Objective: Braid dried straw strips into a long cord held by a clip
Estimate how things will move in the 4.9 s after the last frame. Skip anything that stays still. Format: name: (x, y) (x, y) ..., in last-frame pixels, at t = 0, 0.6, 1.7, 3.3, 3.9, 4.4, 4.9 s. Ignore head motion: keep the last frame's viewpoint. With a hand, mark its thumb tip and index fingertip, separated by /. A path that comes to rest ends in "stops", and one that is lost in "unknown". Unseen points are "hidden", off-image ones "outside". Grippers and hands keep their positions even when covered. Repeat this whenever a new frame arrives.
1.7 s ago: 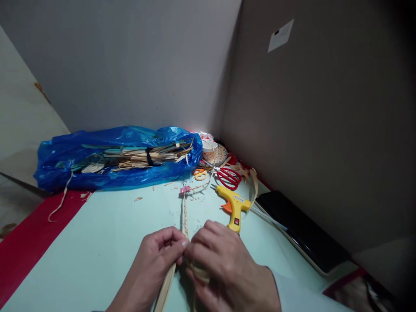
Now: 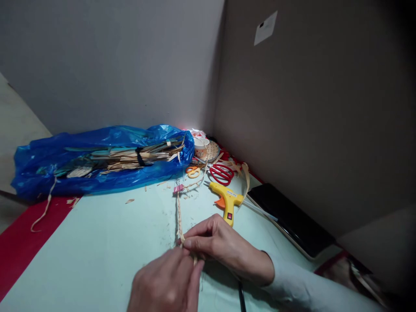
left hand: (187, 261)/(191, 272) (189, 236)/(184, 246) (186, 237)/(182, 240) unknown
right hand: (182, 243)/(187, 258) (191, 240)/(186, 253) (181, 243)/(180, 250) (182, 247)/(185, 251) (187, 243)/(189, 252) (191, 245)/(191, 252) (188, 261)/(190, 269)

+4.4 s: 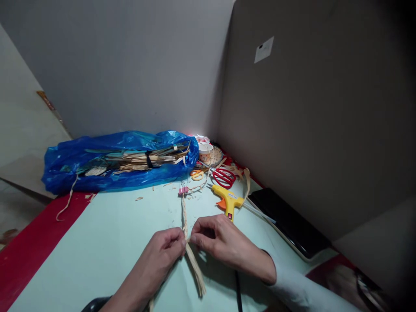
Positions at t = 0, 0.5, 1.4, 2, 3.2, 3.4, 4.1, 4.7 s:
braided straw cord: (185, 215) (184, 214) (175, 210) (171, 214) (158, 167) (156, 160) (181, 153) (183, 162)
left hand: (189, 239)/(181, 253) (189, 231)/(180, 252) (165, 234)/(152, 251) (164, 238)/(152, 255) unknown
right hand: (192, 239)/(192, 246) (190, 252)/(191, 260) (184, 189)/(182, 188) (178, 186)/(178, 184) unknown

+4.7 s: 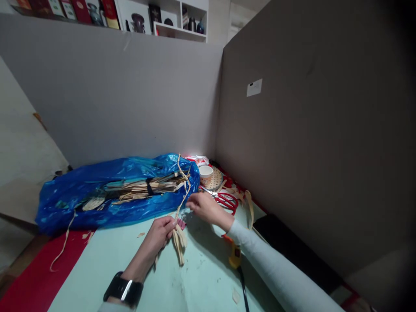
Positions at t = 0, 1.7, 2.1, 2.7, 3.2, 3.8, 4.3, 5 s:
braided straw cord: (186, 192) (184, 192) (183, 193) (183, 192) (174, 191) (173, 193) (174, 197) (176, 197)
loose straw strip: (250, 207) (250, 207) (250, 207) (250, 207) (244, 216) (233, 229) (216, 255) (193, 216)
left hand: (182, 219)/(175, 230) (176, 226)/(177, 235) (177, 223)/(182, 229) (179, 226)/(180, 236) (184, 233)/(176, 242) (183, 232)/(175, 245) (186, 230)/(179, 242) (189, 233)/(185, 239)
right hand: (187, 201)/(186, 204) (181, 217)/(186, 214) (182, 214)/(190, 212) (183, 215)/(189, 212) (234, 195)/(233, 196) (223, 207)/(218, 213) (194, 226)/(194, 227) (198, 220)/(199, 231)

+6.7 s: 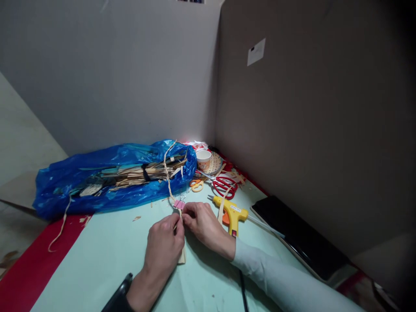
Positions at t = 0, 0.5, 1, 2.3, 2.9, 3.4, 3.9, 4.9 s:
left hand: (182, 220)/(182, 233) (185, 221)/(188, 229) (179, 230)/(184, 228) unknown
right hand: (187, 216)/(183, 223) (188, 219)/(184, 225) (184, 217)/(180, 226) (189, 222)/(190, 227) (185, 210)/(182, 216) (187, 218)/(188, 229) (189, 219)/(198, 229) (193, 224)/(191, 234)

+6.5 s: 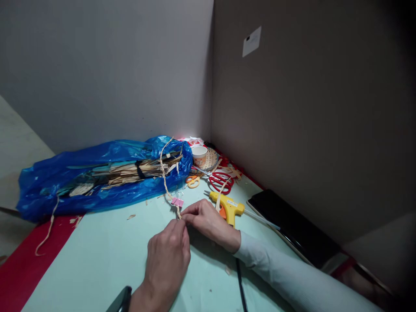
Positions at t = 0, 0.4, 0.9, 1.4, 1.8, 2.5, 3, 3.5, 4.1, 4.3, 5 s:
loose straw strip: (218, 200) (218, 200) (218, 200) (218, 200) (218, 200) (218, 200) (218, 200) (218, 200) (218, 200) (218, 200) (218, 215)
left hand: (182, 230)/(189, 235) (178, 219)/(179, 225) (184, 220)/(181, 225) (181, 222)/(176, 228) (183, 219)/(180, 223) (184, 226)/(183, 239) (185, 226)/(186, 239) (186, 218)/(184, 225) (185, 218)/(180, 229) (185, 217)/(178, 229) (182, 219)/(176, 227)
right hand: (186, 219)/(181, 228) (186, 218)/(180, 226) (184, 221)/(185, 231) (182, 240)/(178, 238) (181, 212)/(185, 223) (187, 221)/(185, 228) (183, 220)/(181, 224) (184, 220)/(182, 227) (187, 221)/(187, 227) (187, 223)/(188, 228) (223, 188)/(225, 193)

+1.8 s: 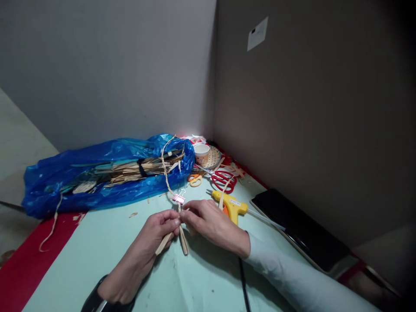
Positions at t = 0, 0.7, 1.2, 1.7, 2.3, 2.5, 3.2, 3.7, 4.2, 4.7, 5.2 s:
loose straw strip: (222, 198) (222, 198) (222, 198) (222, 198) (222, 198) (222, 198) (220, 214) (216, 254) (218, 269) (184, 218) (181, 219)
left hand: (185, 218)/(181, 222) (185, 225)/(185, 238) (187, 225)/(188, 238) (188, 217)/(185, 224) (187, 217)/(182, 228) (186, 216)/(180, 228) (183, 217)/(178, 226) (182, 216)/(178, 222) (184, 216)/(181, 220) stops
right hand: (183, 211)/(187, 222) (189, 220)/(186, 227) (185, 219)/(183, 223) (186, 219)/(183, 226) (189, 220)/(189, 226) (189, 222)/(190, 228) (225, 187)/(227, 192) (190, 217)/(190, 225) (188, 222)/(191, 232) stops

